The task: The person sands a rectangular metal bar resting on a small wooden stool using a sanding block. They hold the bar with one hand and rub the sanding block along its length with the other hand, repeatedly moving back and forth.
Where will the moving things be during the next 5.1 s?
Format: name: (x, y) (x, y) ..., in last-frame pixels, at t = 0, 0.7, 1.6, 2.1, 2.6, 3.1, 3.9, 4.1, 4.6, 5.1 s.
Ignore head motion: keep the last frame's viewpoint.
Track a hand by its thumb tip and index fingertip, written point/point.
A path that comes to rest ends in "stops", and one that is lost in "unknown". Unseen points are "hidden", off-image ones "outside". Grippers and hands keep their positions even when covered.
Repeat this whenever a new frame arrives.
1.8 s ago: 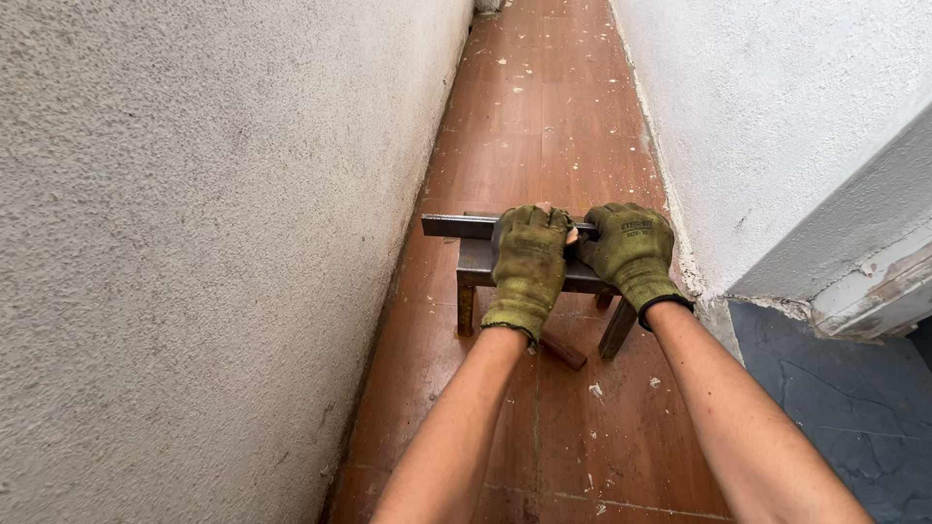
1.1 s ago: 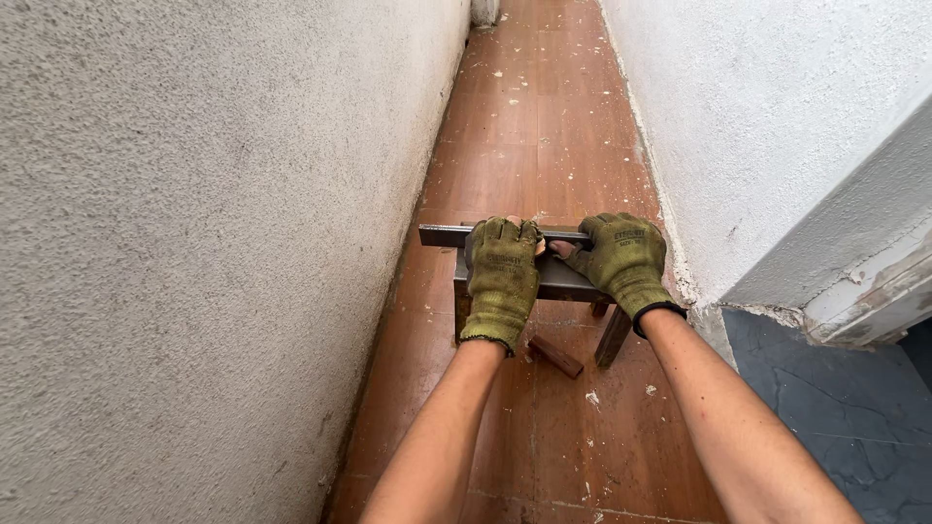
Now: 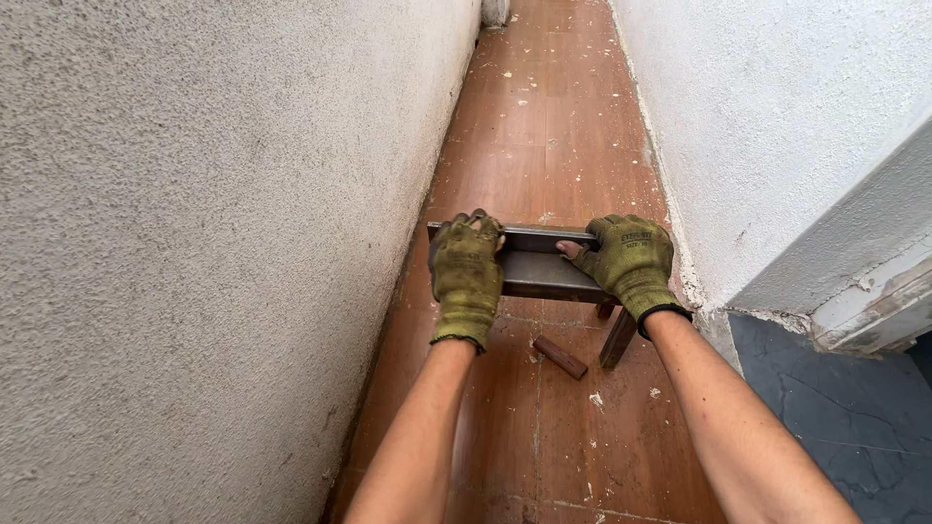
left hand: (490, 244)/(486, 224) (535, 242)/(537, 231) (479, 230)/(476, 221) (461, 236)/(466, 218) (468, 225)/(474, 219) (519, 223)/(521, 225) (490, 242)/(493, 224) (503, 241)/(502, 225) (493, 240)/(498, 222) (504, 243)/(516, 222)

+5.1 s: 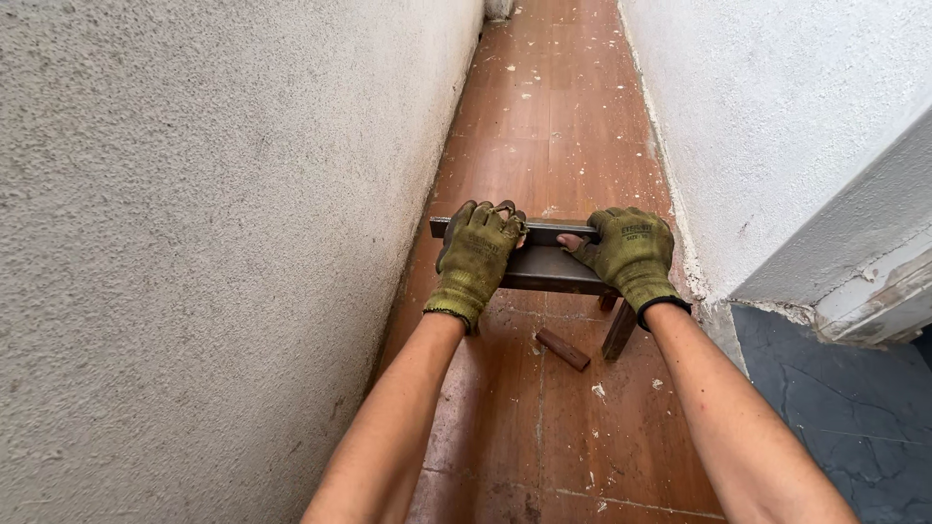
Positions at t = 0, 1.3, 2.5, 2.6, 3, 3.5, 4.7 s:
left hand: (506, 237)/(517, 216) (501, 245)/(516, 222) (534, 238)/(540, 218) (560, 238)/(561, 223) (469, 226)/(471, 214) (473, 227)/(475, 211) (454, 234)/(452, 206)

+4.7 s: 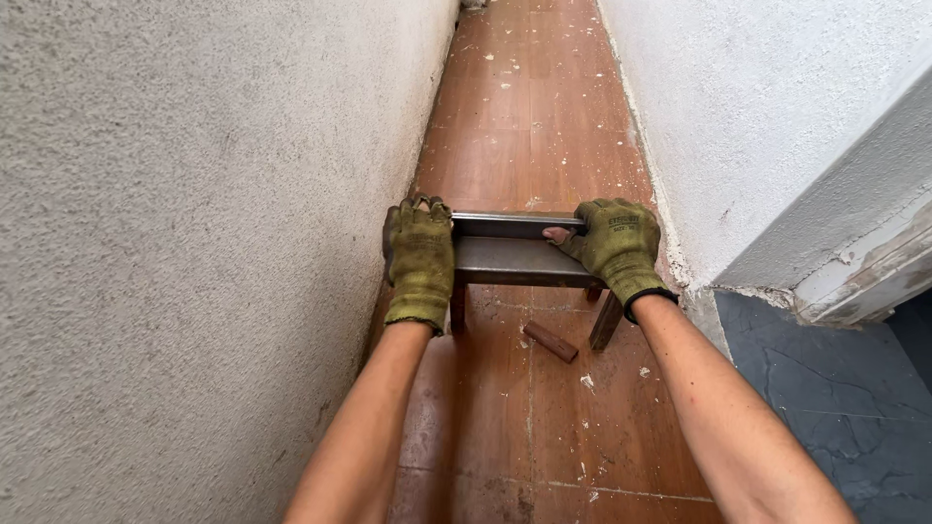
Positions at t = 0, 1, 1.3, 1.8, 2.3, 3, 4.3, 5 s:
thin reddish-brown sanding pad: hidden hidden hidden hidden hidden hidden (493, 179) (449, 183)
left hand: (437, 228)/(434, 199) (546, 219)/(546, 203) (468, 223)/(482, 208) (509, 222)/(503, 212) (559, 225)/(555, 197) (519, 219)/(532, 214) (481, 191)/(478, 186) (451, 173)/(452, 187)

